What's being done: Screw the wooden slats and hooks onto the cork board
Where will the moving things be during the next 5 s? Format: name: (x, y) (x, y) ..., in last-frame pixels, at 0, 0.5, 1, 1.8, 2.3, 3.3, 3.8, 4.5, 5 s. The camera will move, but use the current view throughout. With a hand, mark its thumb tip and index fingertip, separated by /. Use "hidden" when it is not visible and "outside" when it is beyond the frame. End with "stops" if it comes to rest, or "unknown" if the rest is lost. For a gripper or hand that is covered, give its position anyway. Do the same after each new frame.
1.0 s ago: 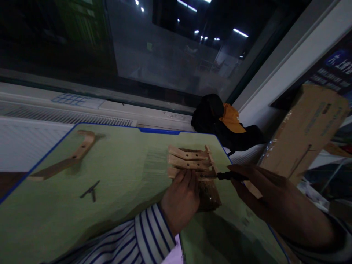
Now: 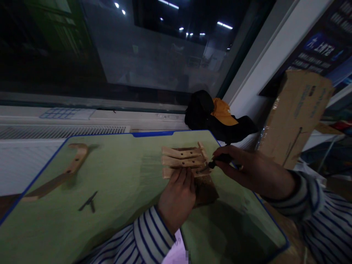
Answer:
black-handled screwdriver: (214, 163) (212, 160) (211, 159) stops
right hand: (220, 163)/(213, 156) (214, 160)/(211, 155) (208, 158)/(209, 151) (209, 163)/(204, 149) (208, 162)/(204, 148) (206, 161)/(198, 143) (206, 161)/(201, 142) (205, 162)/(204, 142) (207, 162)/(205, 143)

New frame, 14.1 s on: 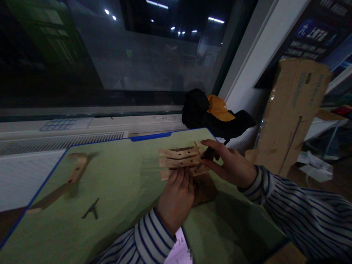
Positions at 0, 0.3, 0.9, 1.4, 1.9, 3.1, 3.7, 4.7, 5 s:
right hand: (204, 161)/(202, 143) (204, 161)/(202, 143) (205, 161)/(201, 142) (203, 159)/(199, 141) (205, 160)/(200, 141) (204, 161)/(197, 146) (203, 162)/(195, 147) (203, 162)/(193, 140) (203, 162)/(197, 140)

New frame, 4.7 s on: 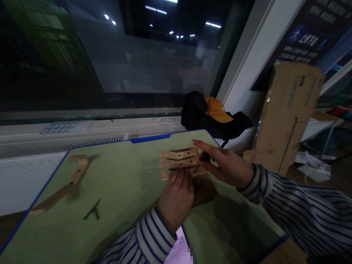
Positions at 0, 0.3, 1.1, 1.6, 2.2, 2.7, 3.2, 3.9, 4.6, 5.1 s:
black-handled screwdriver: (202, 160) (203, 159) (205, 155) (205, 154) (206, 154) (206, 155) (204, 154) stops
left hand: (190, 186)/(191, 173) (190, 186)/(191, 174) (188, 187)/(189, 176) (186, 187)/(189, 177) (187, 186)/(190, 176) (187, 186)/(189, 175) (192, 174)/(193, 167) (198, 162)/(200, 161) (198, 163)/(201, 163) (198, 164)/(201, 164)
right hand: (202, 162)/(192, 141) (202, 163)/(196, 141) (202, 159)/(197, 144) (203, 157)/(196, 139) (202, 158)/(198, 143) (202, 158)/(197, 143) (202, 158)/(198, 143) (200, 156)/(196, 143) (203, 151)/(197, 147) (203, 151)/(197, 146)

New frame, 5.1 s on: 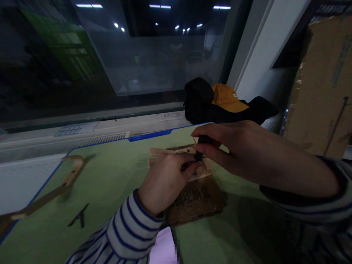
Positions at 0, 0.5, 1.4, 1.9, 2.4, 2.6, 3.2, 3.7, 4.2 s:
left hand: (198, 164)/(202, 165) (198, 164)/(203, 166) (201, 160)/(205, 158) (201, 161)/(205, 160) (202, 161)/(205, 161) (201, 161)/(205, 159) (202, 160)/(205, 160) (202, 160)/(205, 160) (199, 162)/(202, 162)
right hand: (199, 147)/(192, 141) (197, 147)/(192, 141) (198, 151)/(190, 139) (198, 150)/(191, 141) (198, 149)/(191, 140) (197, 149)/(192, 141) (196, 149)/(193, 142) (197, 149)/(195, 142) (200, 150)/(185, 139)

